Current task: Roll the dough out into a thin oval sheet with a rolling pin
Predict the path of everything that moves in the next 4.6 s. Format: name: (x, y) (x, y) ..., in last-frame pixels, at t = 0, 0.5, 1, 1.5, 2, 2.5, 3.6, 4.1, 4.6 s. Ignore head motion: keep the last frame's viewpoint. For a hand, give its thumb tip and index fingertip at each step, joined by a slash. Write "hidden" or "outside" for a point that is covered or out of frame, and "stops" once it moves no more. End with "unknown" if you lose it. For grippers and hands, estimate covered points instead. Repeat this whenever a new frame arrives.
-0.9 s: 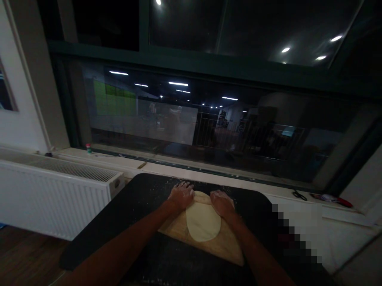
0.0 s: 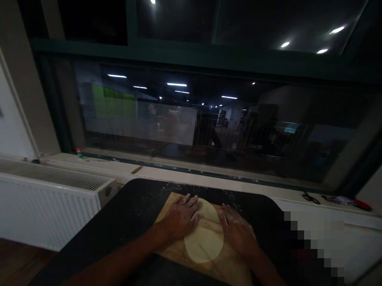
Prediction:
wooden rolling pin: (209, 224) (208, 202) (208, 214) (207, 242) (208, 222) (209, 216) (206, 214) (205, 214) (203, 238)
left hand: (198, 215)/(202, 205) (200, 188)/(197, 190) (197, 204)/(199, 193) (185, 256)/(194, 233) (194, 208)/(198, 198) (199, 204)/(201, 191) (195, 207)/(198, 197) (191, 206)/(194, 192) (180, 242)/(192, 222)
right hand: (221, 216)/(218, 211) (215, 183)/(221, 191) (220, 209)/(219, 203) (226, 260)/(220, 244) (226, 217)/(221, 211) (222, 212)/(221, 205) (214, 201)/(213, 196) (218, 202)/(218, 195) (221, 261)/(215, 234)

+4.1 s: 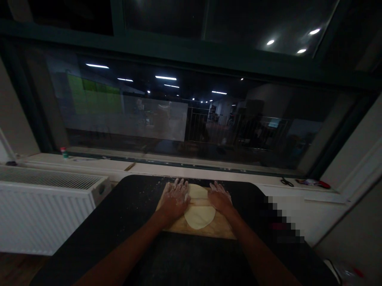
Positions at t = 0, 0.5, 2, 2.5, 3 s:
wooden rolling pin: (199, 202) (199, 221) (195, 186) (197, 190) (199, 196)
left hand: (186, 196)/(188, 184) (178, 226)/(188, 209) (188, 172)/(182, 176) (184, 181)/(183, 178) (185, 192)/(187, 184)
right hand: (210, 191)/(210, 185) (214, 238)/(208, 217) (203, 172)/(205, 174) (208, 182)/(208, 179) unknown

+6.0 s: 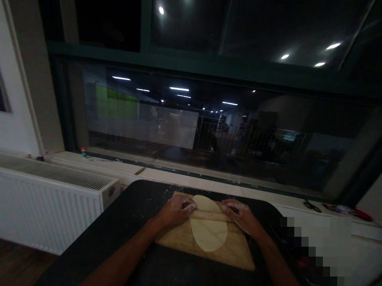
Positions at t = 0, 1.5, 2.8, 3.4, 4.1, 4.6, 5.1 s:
wooden rolling pin: (208, 215) (206, 210) (206, 204) (204, 207) (196, 231) (203, 212) (202, 214)
left hand: (193, 204)/(196, 207) (193, 196)/(196, 191) unknown
right hand: (224, 206)/(220, 209) (220, 206)/(219, 200) (219, 192)/(221, 197) (218, 203)/(216, 201) (214, 254)/(206, 233) (215, 206)/(214, 205) (217, 213)/(217, 206)

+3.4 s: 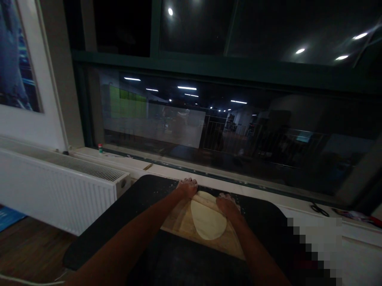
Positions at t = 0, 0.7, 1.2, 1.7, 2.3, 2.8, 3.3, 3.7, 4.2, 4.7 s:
wooden rolling pin: (206, 203) (196, 222) (204, 207) (203, 208) (195, 230) (204, 210) (202, 211) (203, 229) (214, 213) (210, 206)
left hand: (197, 192)/(197, 187) (178, 216)/(187, 206) (196, 192)/(198, 190) (193, 196)/(197, 191) (179, 225)/(188, 214) (197, 194)/(199, 192) (192, 201)/(196, 197) (190, 229)/(195, 215) (202, 204)/(202, 196) (198, 194)/(197, 191)
right hand: (219, 199)/(217, 198) (212, 243)/(206, 225) (216, 201)/(215, 201) (218, 208)/(218, 202) (205, 253)/(200, 233) (217, 202)/(215, 200) (212, 214)/(212, 206) (218, 239)/(212, 228) unknown

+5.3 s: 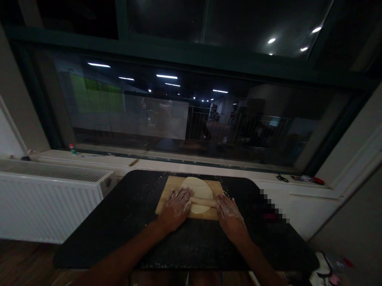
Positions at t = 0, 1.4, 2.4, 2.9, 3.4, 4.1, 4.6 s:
wooden rolling pin: (203, 202) (201, 196) (199, 193) (193, 186) (201, 195) (202, 191) (200, 191)
left hand: (188, 204)/(193, 193) (188, 191)/(189, 181) (189, 192)/(189, 185) (183, 180)/(182, 179) (189, 195)/(190, 186) (192, 193)/(189, 185) (189, 188)/(189, 179)
right hand: (218, 207)/(214, 199) (213, 189)/(211, 185) (207, 181)/(206, 182) unknown

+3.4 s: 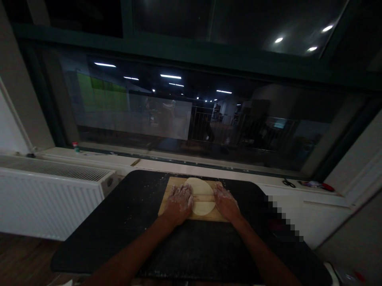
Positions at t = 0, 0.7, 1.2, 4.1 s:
left hand: (191, 198)/(192, 188) (194, 196)/(192, 187) (191, 190)/(192, 181) (188, 187)/(188, 180)
right hand: (216, 192)/(214, 189) (213, 185)/(210, 182) (212, 185)/(210, 181) unknown

